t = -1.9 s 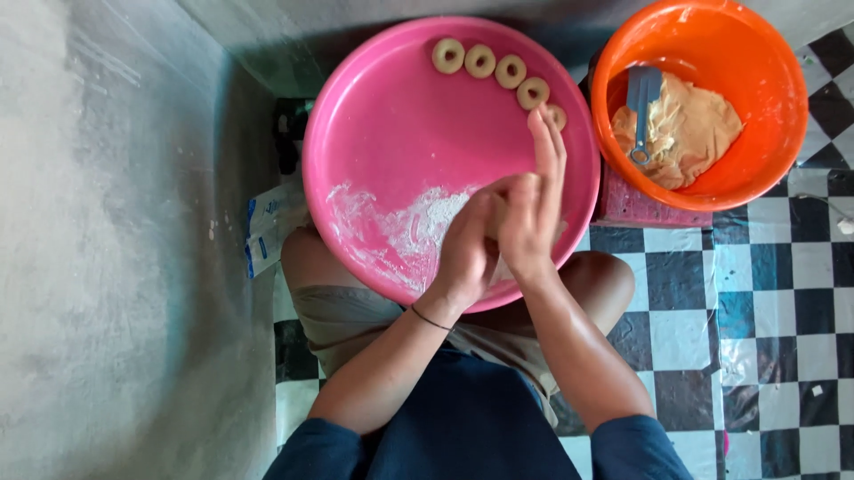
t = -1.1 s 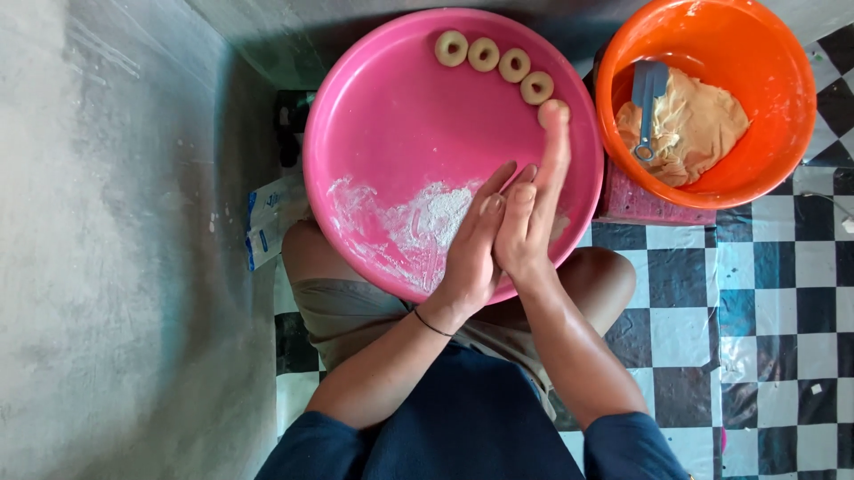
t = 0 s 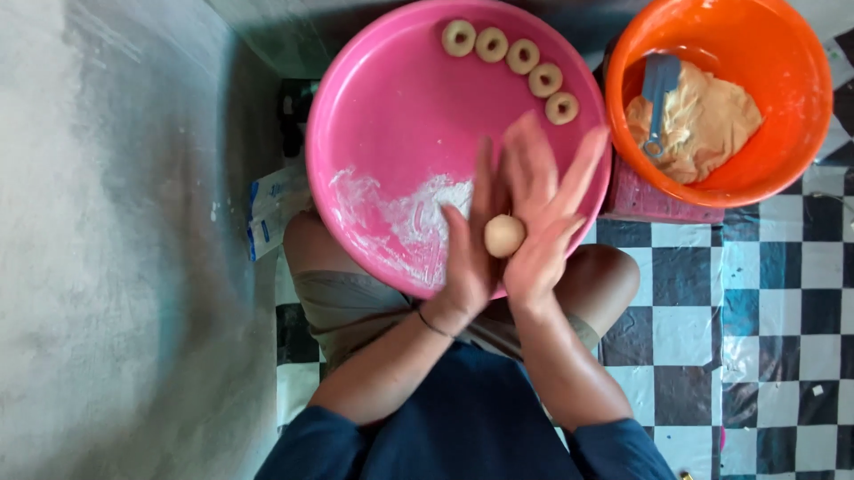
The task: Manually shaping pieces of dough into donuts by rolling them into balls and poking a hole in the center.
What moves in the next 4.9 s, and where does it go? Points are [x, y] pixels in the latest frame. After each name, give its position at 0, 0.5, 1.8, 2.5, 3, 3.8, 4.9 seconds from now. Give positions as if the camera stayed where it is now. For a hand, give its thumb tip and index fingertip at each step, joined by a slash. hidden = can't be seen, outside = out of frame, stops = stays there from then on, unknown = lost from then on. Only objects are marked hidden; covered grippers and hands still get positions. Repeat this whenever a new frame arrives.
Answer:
small piece of pale dough: [503, 236] [486, 224] [459, 236] [461, 237] [471, 227] [491, 218] [489, 212]
left hand: [437, 205]/[485, 140] [432, 178]/[484, 140] [419, 164]/[493, 136] [398, 147]/[461, 109] [409, 163]/[463, 122] [442, 166]/[507, 149] [496, 224]/[493, 183]
right hand: [509, 242]/[536, 172] [504, 225]/[514, 153] [431, 250]/[450, 183] [438, 253]/[493, 185] [451, 236]/[513, 169] [450, 229]/[513, 153] [480, 235]/[496, 186]

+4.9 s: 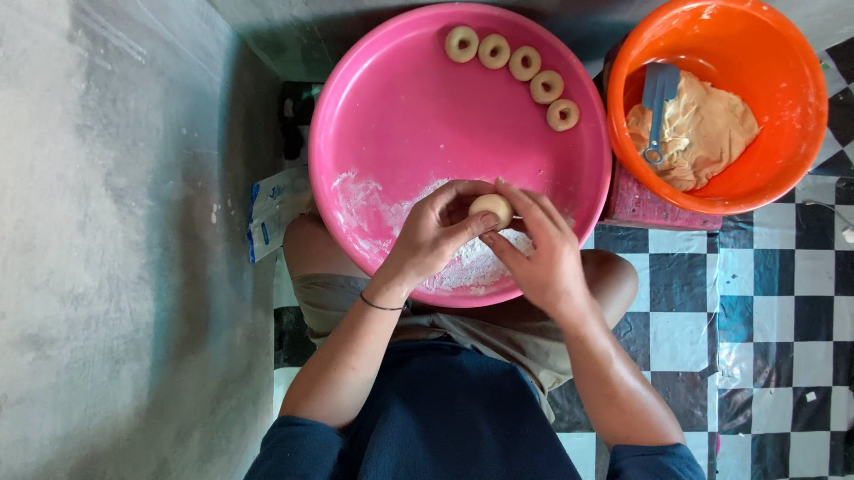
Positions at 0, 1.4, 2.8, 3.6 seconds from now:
small piece of pale dough: [490, 211] [472, 201] [470, 221] [451, 216]
left hand: [497, 222]/[494, 181] [434, 206]/[432, 186] [457, 223]/[460, 200] [449, 214]/[451, 191]
right hand: [481, 233]/[497, 185] [510, 213]/[513, 190] [502, 229]/[498, 213] [447, 246]/[464, 185]

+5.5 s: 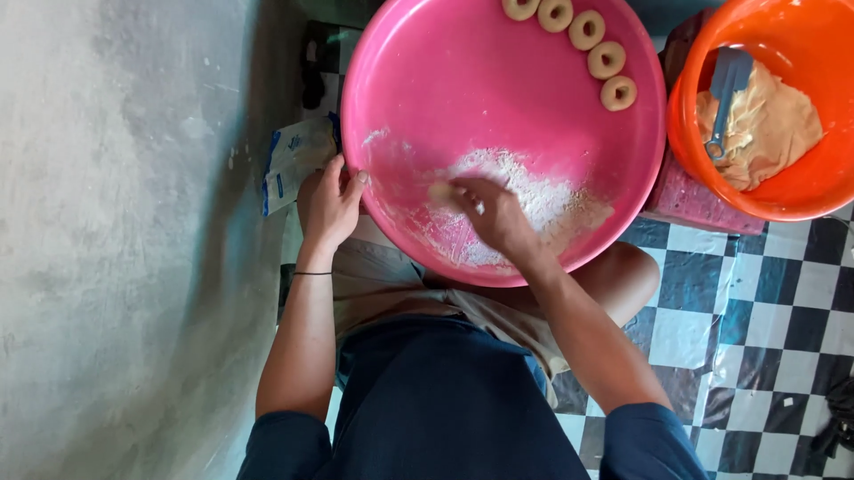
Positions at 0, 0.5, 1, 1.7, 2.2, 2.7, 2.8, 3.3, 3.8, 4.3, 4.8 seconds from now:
small piece of pale dough: [443, 193] [421, 231] [428, 240] [441, 207] [476, 207] [495, 184] [489, 192] [497, 147] [432, 181] [426, 207] [449, 265]
left hand: [369, 173]/[350, 156] [363, 169]/[343, 150] [403, 171]/[403, 150] [446, 209]/[450, 185] [461, 199]/[460, 185] [476, 200]/[480, 168] [481, 201]/[470, 155] [438, 173]/[433, 146] [416, 173]/[417, 158] [417, 175]/[420, 159] [431, 195]/[433, 176]
right hand: [458, 195]/[455, 174] [429, 227]/[415, 213] [450, 250]/[436, 238] [462, 203]/[452, 190] [505, 212]/[501, 195] [505, 196]/[509, 165] [501, 207]/[506, 171] [497, 172]/[499, 159] [431, 215]/[422, 194] [450, 218]/[438, 193] [463, 277]/[454, 268]

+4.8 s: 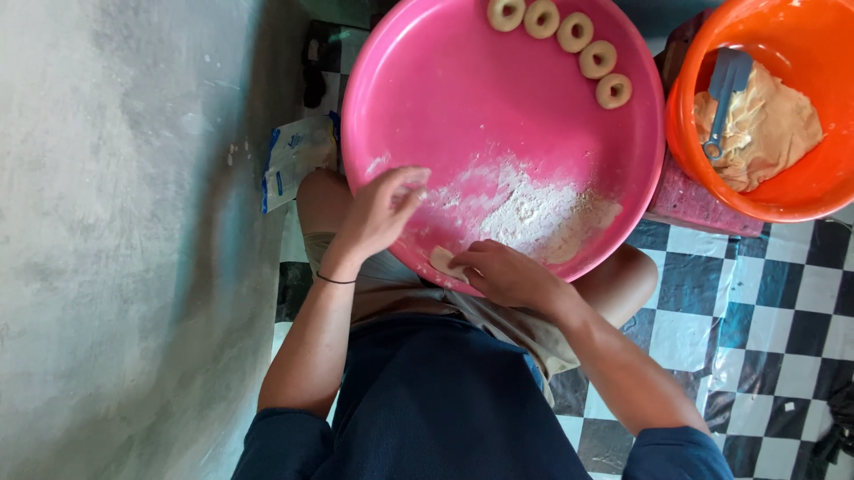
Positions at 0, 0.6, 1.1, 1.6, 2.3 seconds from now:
small piece of pale dough: [448, 263] [463, 176] [468, 205] [506, 196] [479, 177]
left hand: [429, 193]/[431, 174] [430, 171]/[435, 153] [351, 143]/[351, 113] [435, 151]/[441, 134] [473, 174]/[505, 171]
right hand: [462, 275]/[453, 266] [468, 206]/[463, 184] [477, 213]/[469, 196] [508, 206]/[509, 175] [488, 226]/[481, 204]

